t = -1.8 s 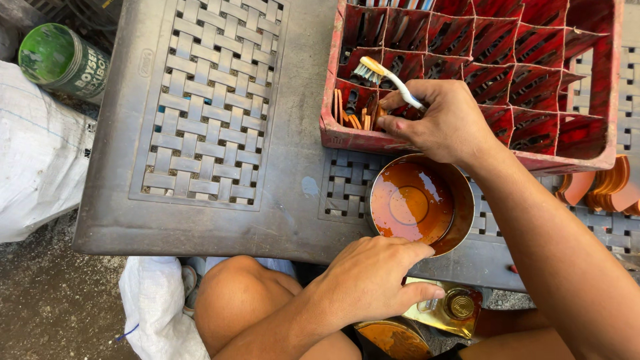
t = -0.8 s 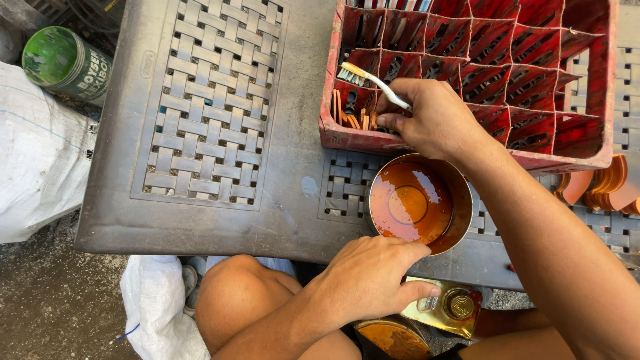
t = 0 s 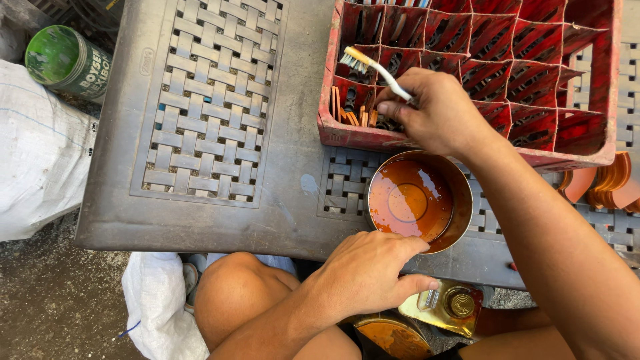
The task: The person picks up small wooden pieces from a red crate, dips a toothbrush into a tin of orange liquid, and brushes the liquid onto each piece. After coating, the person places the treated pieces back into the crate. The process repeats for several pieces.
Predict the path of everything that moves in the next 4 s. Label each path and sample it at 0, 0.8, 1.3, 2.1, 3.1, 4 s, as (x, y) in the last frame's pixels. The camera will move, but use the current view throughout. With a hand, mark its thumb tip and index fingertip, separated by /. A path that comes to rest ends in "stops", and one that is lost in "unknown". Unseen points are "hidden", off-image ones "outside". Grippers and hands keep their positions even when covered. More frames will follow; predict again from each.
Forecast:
white toothbrush with blue grip: (392, 82) (611, 168) (524, 199) (550, 217) (557, 188) (531, 199)
curved reddish-brown wooden piece: hidden hidden hidden hidden (426, 217) (453, 214)
curved reddish-brown wooden piece: hidden hidden hidden hidden (464, 191) (466, 217)
left hand: (434, 287)/(423, 250) (426, 281)/(417, 247) (421, 272)/(411, 245) (433, 273)/(426, 265) (423, 221)/(428, 204) (442, 251)/(443, 222)
right hand: (380, 110)/(382, 101) (590, 179)/(583, 168) (570, 207)/(548, 194) (560, 226)/(555, 196) (483, 197)/(477, 184) (464, 222)/(457, 181)

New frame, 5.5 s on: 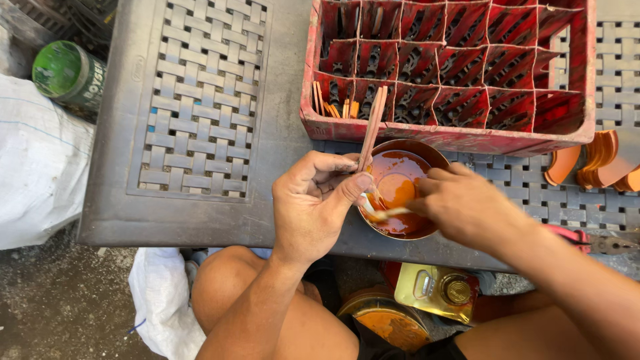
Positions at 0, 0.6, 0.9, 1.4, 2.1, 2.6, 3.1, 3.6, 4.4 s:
white toothbrush with blue grip: (405, 210) (418, 241) (428, 257) (470, 161) (439, 200) (445, 181) (479, 152) (476, 164) (468, 167)
curved reddish-brown wooden piece: (371, 128) (364, 128) (362, 126) (402, 166) (410, 181) (404, 180) (396, 170) stops
left hand: (363, 178)/(356, 170) (360, 174)/(351, 157) (358, 171)/(350, 139) (374, 198)/(389, 164) (384, 216)/(399, 180) (386, 219)/(399, 178) (379, 210)/(390, 168) stops
right hand: (435, 202)/(412, 195) (435, 269)/(428, 241) (461, 262)/(442, 258) (491, 186)/(491, 160) (473, 207)/(464, 181) (469, 200)/(467, 174) (484, 182)/(487, 158) (479, 187)/(485, 161) (477, 194)/(477, 168)

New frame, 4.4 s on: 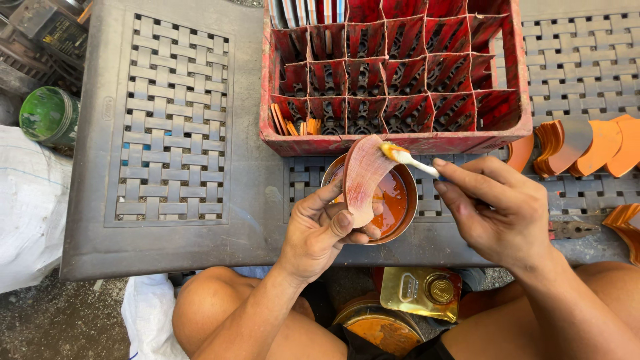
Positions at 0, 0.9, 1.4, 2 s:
white toothbrush with blue grip: (424, 168) (408, 182) (400, 200) (419, 170)
left hand: (344, 217)/(353, 175) (357, 212)/(353, 207) (355, 211)/(348, 208) (356, 211)/(351, 214)
right hand: (437, 193)/(431, 169) (440, 205)/(423, 182) (433, 212)/(421, 187) (445, 191)/(435, 167)

